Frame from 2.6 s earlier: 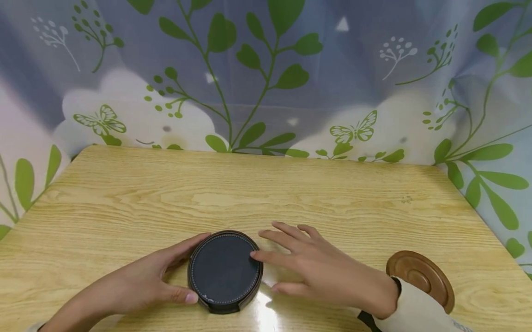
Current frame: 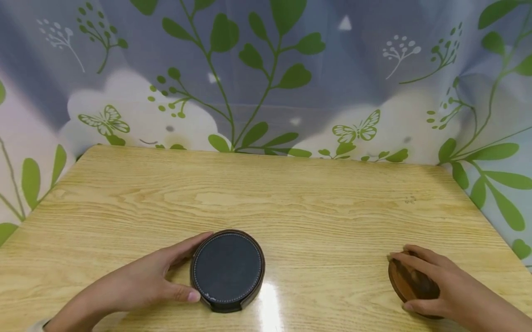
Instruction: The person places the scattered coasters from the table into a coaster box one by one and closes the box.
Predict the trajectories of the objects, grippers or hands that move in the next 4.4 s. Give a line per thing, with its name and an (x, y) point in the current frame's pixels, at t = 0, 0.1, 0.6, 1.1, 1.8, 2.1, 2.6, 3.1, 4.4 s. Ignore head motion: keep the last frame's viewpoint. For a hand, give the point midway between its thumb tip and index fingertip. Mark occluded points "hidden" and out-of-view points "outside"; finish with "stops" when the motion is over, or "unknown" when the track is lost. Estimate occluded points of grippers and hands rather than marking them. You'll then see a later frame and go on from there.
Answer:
round brown wooden coaster: (419, 285) (417, 284) (401, 271) (367, 263) (313, 257) (283, 255) (240, 264) (222, 267) (222, 267)
right hand: (390, 273) (388, 274) (373, 266) (340, 259) (291, 254) (264, 254) (223, 265) (204, 267) (203, 267)

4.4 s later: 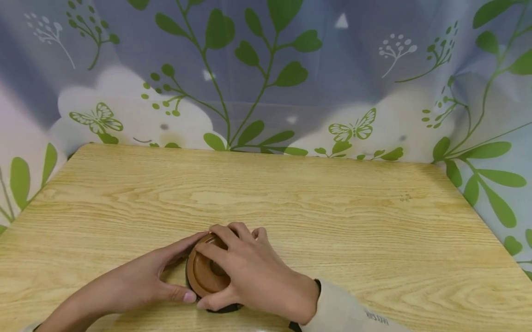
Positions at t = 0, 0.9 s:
right hand: (199, 267) (262, 237)

